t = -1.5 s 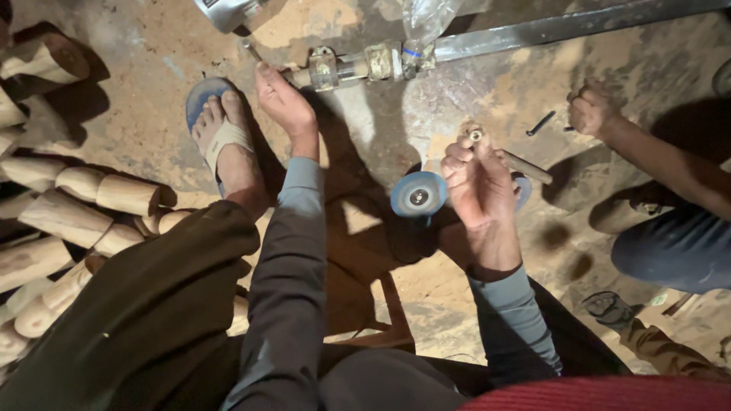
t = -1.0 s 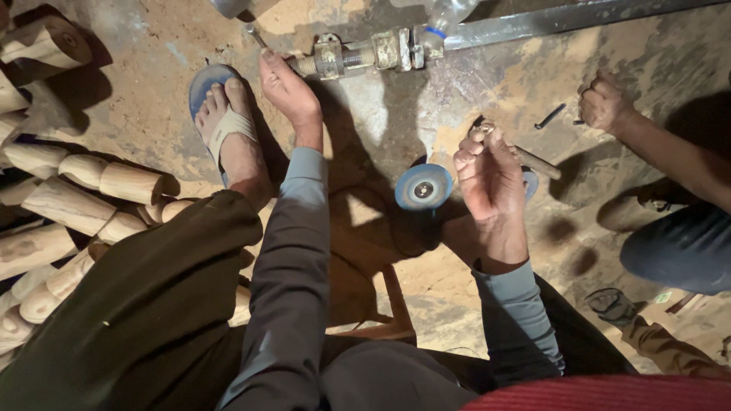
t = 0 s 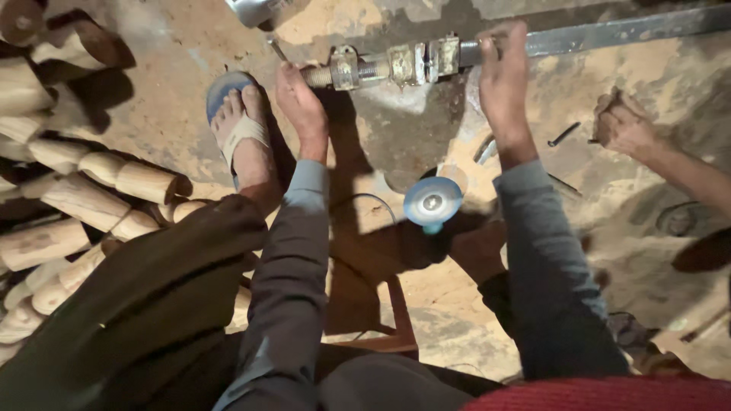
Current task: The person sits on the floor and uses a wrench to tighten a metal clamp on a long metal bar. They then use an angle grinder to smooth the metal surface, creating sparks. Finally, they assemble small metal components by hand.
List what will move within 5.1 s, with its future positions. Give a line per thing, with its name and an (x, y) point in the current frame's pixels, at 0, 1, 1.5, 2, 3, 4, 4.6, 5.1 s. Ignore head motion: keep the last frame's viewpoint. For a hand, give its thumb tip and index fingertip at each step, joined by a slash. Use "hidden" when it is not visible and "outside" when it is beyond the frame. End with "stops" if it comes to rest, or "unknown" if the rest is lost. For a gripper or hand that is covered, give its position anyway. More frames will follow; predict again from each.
long metal bar clamp: (512, 47) (525, 57) (508, 61) (508, 67) (496, 64) (494, 68) (488, 75) (489, 80)
wooden-handled hammer: (551, 178) (551, 178) (551, 178) (551, 178) (531, 169) (358, 96) (348, 85) (387, 203)
left hand: (285, 61)/(306, 64) (279, 70)/(306, 74) (273, 65)/(311, 84) (274, 75)/(308, 79) (297, 80)/(304, 67) (313, 85)/(336, 93) (311, 85)/(337, 86) (309, 58)/(321, 67)
right hand: (485, 41)/(490, 34) (469, 17)/(483, 17) (460, 16)/(474, 15) (462, 27)/(479, 23) (520, 171)/(531, 150) (371, 108)/(379, 91) (345, 114)/(357, 94) (379, 203)/(384, 190)

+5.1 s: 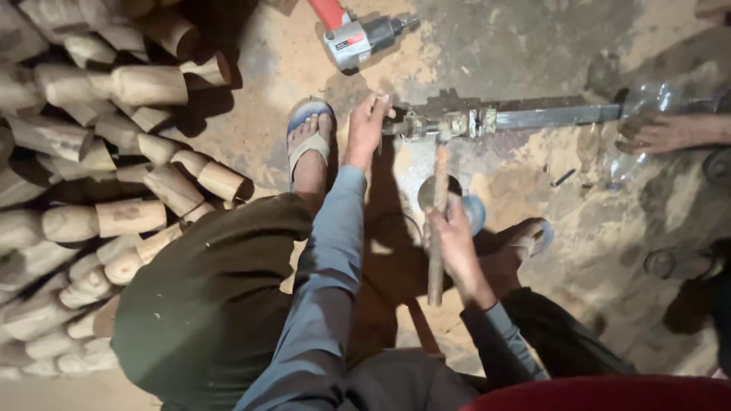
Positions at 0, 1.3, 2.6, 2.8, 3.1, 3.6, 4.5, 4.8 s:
long metal bar clamp: (520, 119) (529, 134) (517, 114) (516, 115) (516, 111) (515, 106) (515, 100) (522, 101)
wooden-handled hammer: (439, 205) (531, 141) (455, 69) (447, 61) hidden hidden (488, 54) (432, 218)
left hand: (387, 95)/(391, 103) (406, 106)/(391, 81) (363, 104)/(391, 94) (365, 107)/(392, 98) (368, 106)/(388, 102) (377, 109)/(398, 100) (376, 94)/(395, 92) (397, 88)/(402, 97)
right hand: (430, 207)/(434, 198) (543, 153)/(558, 120) (479, 36)/(499, 28) (479, 22)/(490, 6) outside (490, 49)/(477, 17) (531, 99)/(529, 70) (452, 211)/(443, 196)

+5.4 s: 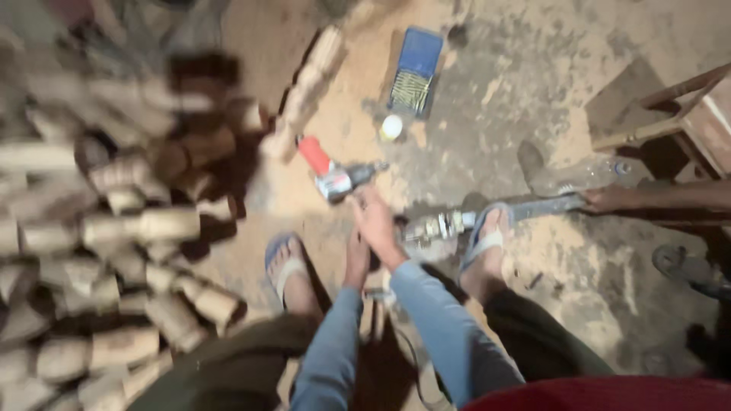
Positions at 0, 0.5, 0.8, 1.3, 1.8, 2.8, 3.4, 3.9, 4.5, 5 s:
long metal bar clamp: (500, 215) (499, 214) (486, 213) (467, 228) (455, 225) (458, 229) (479, 228) (483, 235) (485, 226) (493, 225)
left hand: (369, 219)/(376, 219) (374, 221)/(377, 220) (377, 230)/(378, 226) (369, 224)/(377, 217) (370, 225)/(374, 215) (375, 240)/(382, 238) (376, 224)/(364, 232) (385, 252)/(364, 251) (378, 240)/(377, 244) (367, 270)/(368, 274)
right hand: (355, 195)/(360, 190) (340, 172)/(348, 180) (341, 167)/(348, 177) (336, 210)/(351, 187) (314, 201)/(323, 197) (341, 183)/(353, 168) (636, 329)/(629, 308) outside (443, 223)/(451, 210) (441, 232)/(448, 229)

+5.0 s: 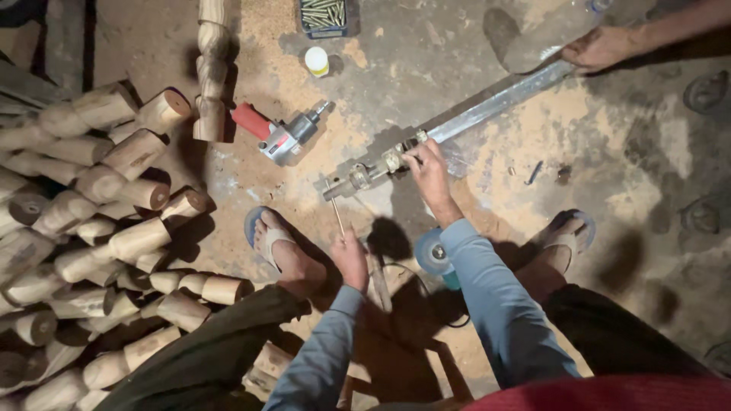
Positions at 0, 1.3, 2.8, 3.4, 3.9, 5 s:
long metal bar clamp: (451, 127) (471, 127) stops
small brass threaded fitting: hidden hidden (503, 382) (500, 400) (502, 369) (496, 361)
small black metal bit: hidden (401, 221) (480, 391) outside (496, 384) (420, 356)
left hand: (343, 216)/(349, 219) (405, 201)/(411, 203) (472, 396)/(468, 381) outside (494, 396)/(502, 377) (444, 373)/(452, 356)
right hand: (400, 154)/(405, 149) (490, 177)/(495, 171) (501, 391)/(506, 379) (499, 409)/(505, 398) (515, 379)/(513, 366) (509, 366)/(504, 353)

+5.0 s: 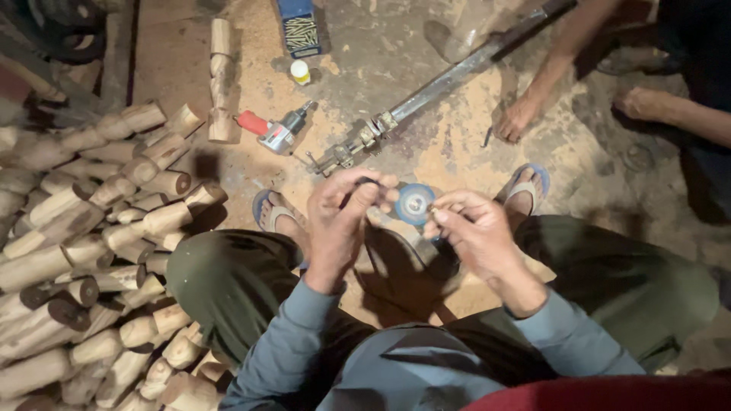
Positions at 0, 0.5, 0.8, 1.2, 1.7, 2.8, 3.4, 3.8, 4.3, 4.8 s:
wooden-handled hammer: (367, 222) (367, 222) (367, 222) (367, 222) (367, 222) hidden (368, 232) (418, 256) (459, 135) (437, 124)
small brass threaded fitting: (434, 210) (454, 216) (458, 214) (454, 214) (453, 217) (413, 197) (412, 129) (411, 104) (419, 111) (418, 114)
small black metal bit: (368, 182) (428, 215) (436, 217) (434, 217) (432, 219) (412, 210) (404, 135) (401, 108) (411, 115) (410, 117)
left hand: (386, 191)/(389, 180) (425, 226)/(430, 209) (433, 228)/(436, 216) (429, 228)/(430, 214) (427, 230)/(428, 216) (405, 198)/(422, 191) (360, 129)/(363, 122) (418, 102)/(415, 94) (421, 113)/(418, 105) (419, 116)/(416, 108)
right hand: (444, 211)/(438, 202) (457, 224)/(456, 211) (458, 222)/(457, 209) (455, 222)/(452, 209) (455, 222)/(451, 211) (444, 188)/(434, 196) (360, 249)/(371, 229) (410, 263)/(411, 254) (451, 148)/(458, 141) (436, 142)/(442, 120)

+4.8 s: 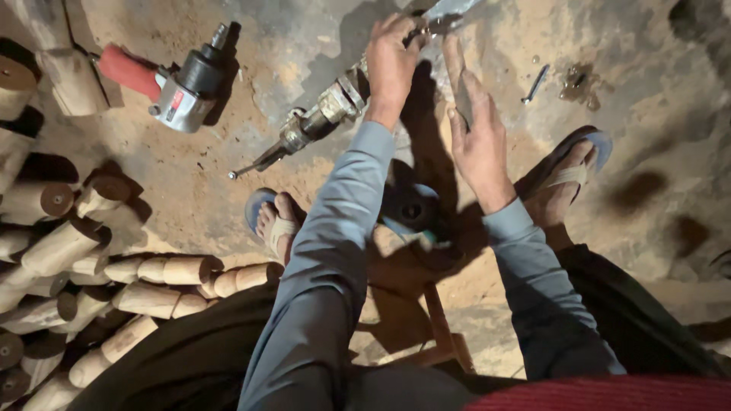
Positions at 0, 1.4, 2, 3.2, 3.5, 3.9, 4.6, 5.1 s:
wooden-handled hammer: (460, 80) (486, 97) (502, 325) stops
small brass threaded fitting: (425, 32) (430, 32) (561, 305) outside outside outside outside outside
small black metal bit: (411, 38) (414, 39) (594, 318) outside outside outside outside outside
left hand: (426, 36)/(422, 19) (431, 23)/(430, 5) outside/(611, 406) outside outside outside outside outside
right hand: (453, 111)/(470, 73) (474, 124)/(490, 89) (623, 251)/(609, 235) outside/(598, 408) (599, 405)/(602, 383) outside outside outside

